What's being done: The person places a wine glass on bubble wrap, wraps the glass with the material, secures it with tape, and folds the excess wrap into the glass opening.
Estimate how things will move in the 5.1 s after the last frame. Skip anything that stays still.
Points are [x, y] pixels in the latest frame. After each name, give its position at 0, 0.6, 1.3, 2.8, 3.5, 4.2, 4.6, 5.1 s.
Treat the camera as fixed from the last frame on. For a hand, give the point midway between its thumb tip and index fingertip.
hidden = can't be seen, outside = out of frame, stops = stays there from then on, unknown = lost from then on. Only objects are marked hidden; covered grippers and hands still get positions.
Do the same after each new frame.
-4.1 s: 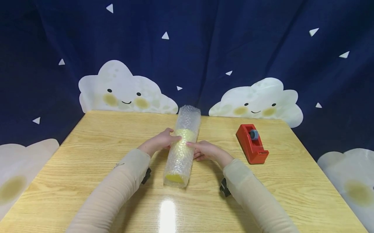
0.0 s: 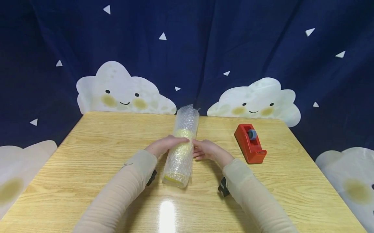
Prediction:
yellow wine glass in bubble wrap: [182, 147] [185, 146] [189, 146] stops
strip of clear tape: hidden hidden hidden hidden hidden [258, 146] [259, 143] [257, 132]
left hand: [183, 139] [183, 136] [188, 139] stops
right hand: [193, 144] [197, 141] [199, 140] [212, 139] [262, 144] [262, 150] [261, 143] [259, 133]

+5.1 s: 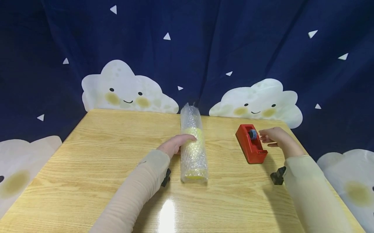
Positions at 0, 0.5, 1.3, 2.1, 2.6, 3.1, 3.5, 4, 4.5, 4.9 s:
strip of clear tape: [258, 132] [259, 140] [261, 152] [261, 153] [261, 153] [261, 154] [261, 154] [261, 167] [245, 157] [226, 132]

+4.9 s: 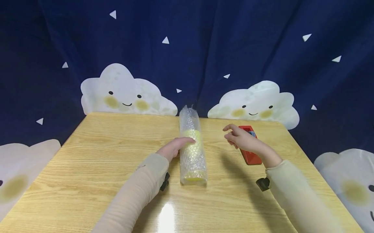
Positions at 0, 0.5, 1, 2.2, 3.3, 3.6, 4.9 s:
strip of clear tape: [224, 133] [200, 126] [197, 128] [194, 133] [197, 134] [197, 134] hidden
right hand: [225, 134] [203, 127] [199, 129] [198, 134] [200, 135] [200, 135] [204, 137]

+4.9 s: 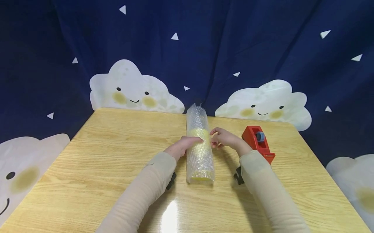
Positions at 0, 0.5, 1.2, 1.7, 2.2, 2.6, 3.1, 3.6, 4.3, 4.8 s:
yellow wine glass in bubble wrap: [199, 146] [200, 145] [199, 145] [203, 134] [205, 126] [207, 120] [209, 123] [209, 123] [209, 123] [207, 127]
left hand: [195, 139] [196, 139] [198, 140] [201, 129] [203, 123] [204, 124] [204, 128] [199, 123] [199, 118] [199, 119]
right hand: [212, 137] [210, 137] [206, 143] [213, 132] [213, 127] [214, 126] [214, 130] [212, 131] [212, 131] [214, 127]

